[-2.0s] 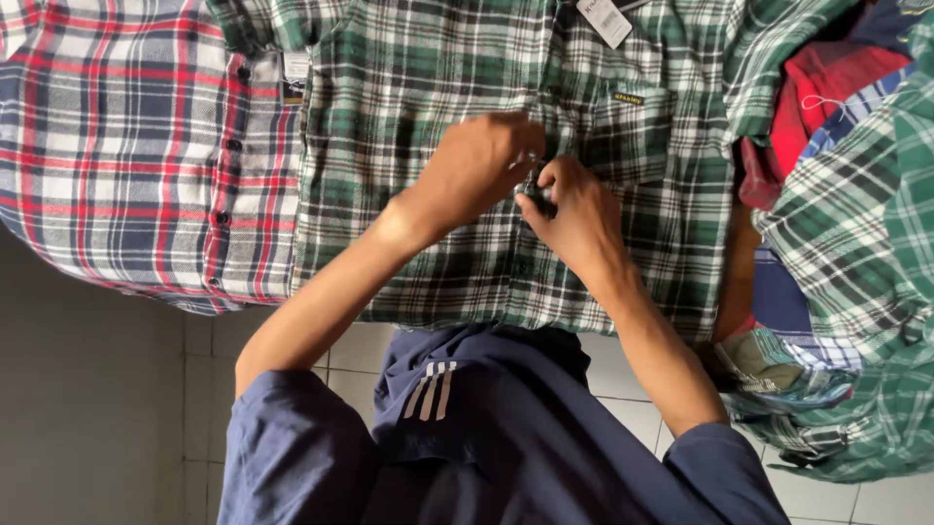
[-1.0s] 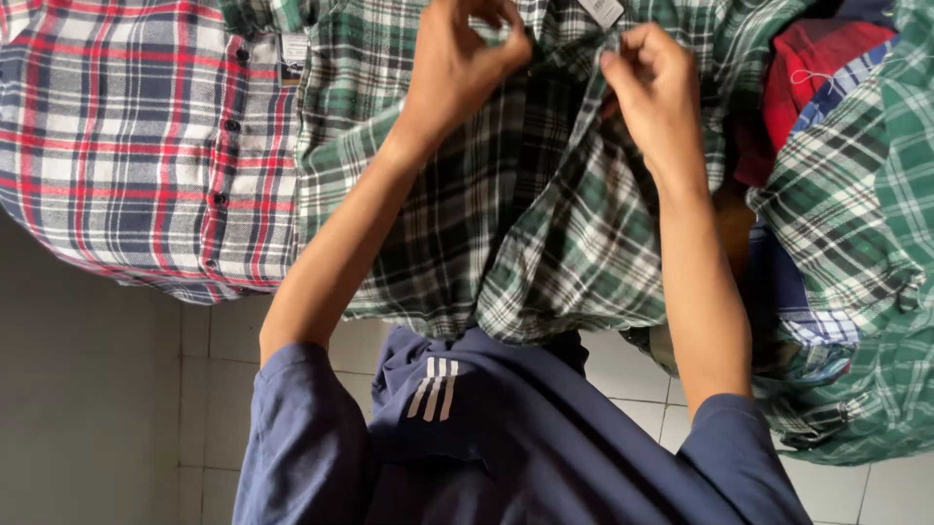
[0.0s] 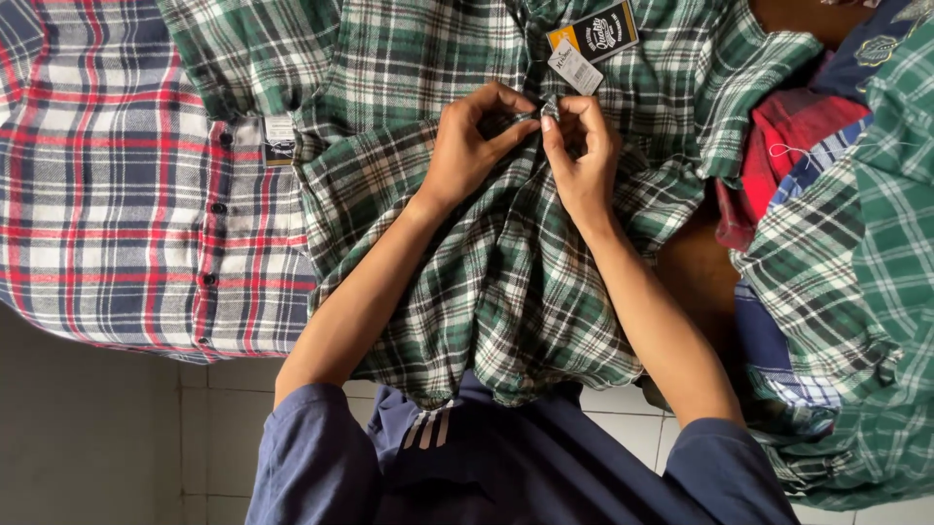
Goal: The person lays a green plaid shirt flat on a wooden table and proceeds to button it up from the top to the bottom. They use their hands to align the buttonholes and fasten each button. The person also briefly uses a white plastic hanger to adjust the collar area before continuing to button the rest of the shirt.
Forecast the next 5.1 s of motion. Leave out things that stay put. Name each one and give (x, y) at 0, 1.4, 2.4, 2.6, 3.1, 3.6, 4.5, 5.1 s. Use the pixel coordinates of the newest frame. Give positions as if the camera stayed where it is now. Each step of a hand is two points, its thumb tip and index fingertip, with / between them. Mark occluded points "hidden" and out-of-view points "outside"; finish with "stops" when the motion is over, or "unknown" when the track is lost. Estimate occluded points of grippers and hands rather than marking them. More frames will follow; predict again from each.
left hand: (536, 128)/(529, 113) (529, 131)/(533, 83) (537, 128)/(526, 119) stops

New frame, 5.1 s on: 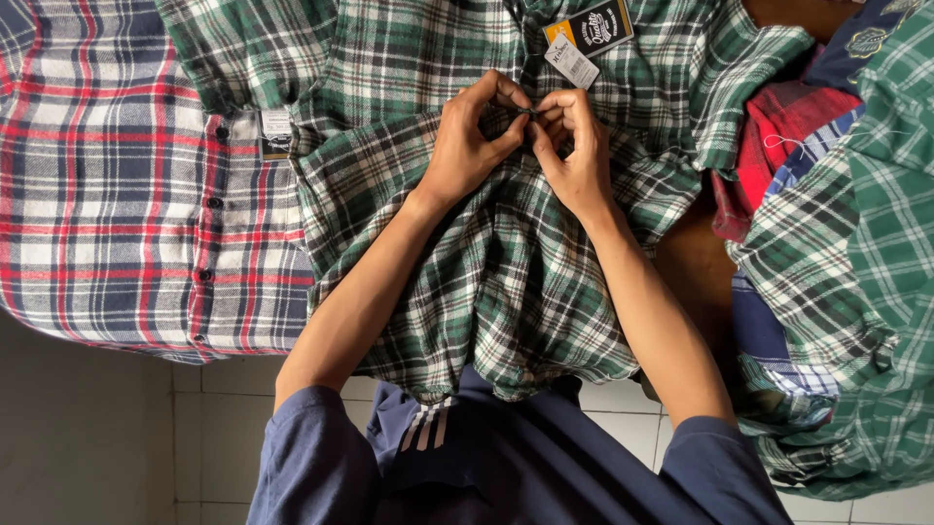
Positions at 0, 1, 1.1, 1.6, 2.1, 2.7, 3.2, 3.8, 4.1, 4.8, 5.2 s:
green plaid short-sleeved shirt with tags: (496, 155) (495, 155) (495, 155) (497, 156) (498, 159) (494, 157) (500, 184) (500, 184) (499, 181) (498, 197) (501, 187)
left hand: (525, 125)/(522, 109) (522, 122)/(517, 103) (523, 122)/(521, 102) (523, 120)/(522, 101) (521, 120)/(522, 104) (498, 93)/(489, 65) (329, 123)/(259, 106) (295, 73)/(245, 44) (378, 296)/(324, 289) (518, 350)/(485, 319) (491, 251)/(478, 237)
right hand: (531, 133)/(541, 107) (528, 135)/(535, 107) (532, 134)/(535, 106) (533, 125)/(531, 106) (529, 132)/(536, 108) (543, 120)/(540, 112) (610, 226)/(626, 213) (641, 251)/(656, 227) (663, 340)/(679, 342) (554, 296)/(563, 291) (517, 247)/(537, 234)

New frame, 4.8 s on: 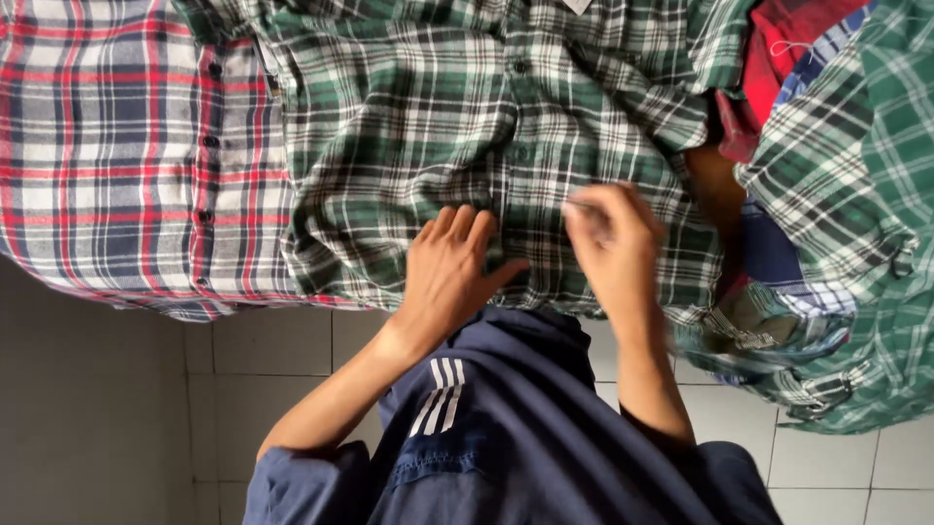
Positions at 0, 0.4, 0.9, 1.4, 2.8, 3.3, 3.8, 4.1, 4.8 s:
green plaid short-sleeved shirt with tags: (496, 95) (500, 93) (495, 82) (478, 32) outside outside outside outside outside
left hand: (524, 269)/(489, 234) (493, 171)/(479, 154) (492, 127)/(473, 126) outside outside outside outside outside outside
right hand: (559, 206)/(568, 199) (520, 167)/(540, 151) (543, 157)/(542, 141) outside outside outside outside outside outside

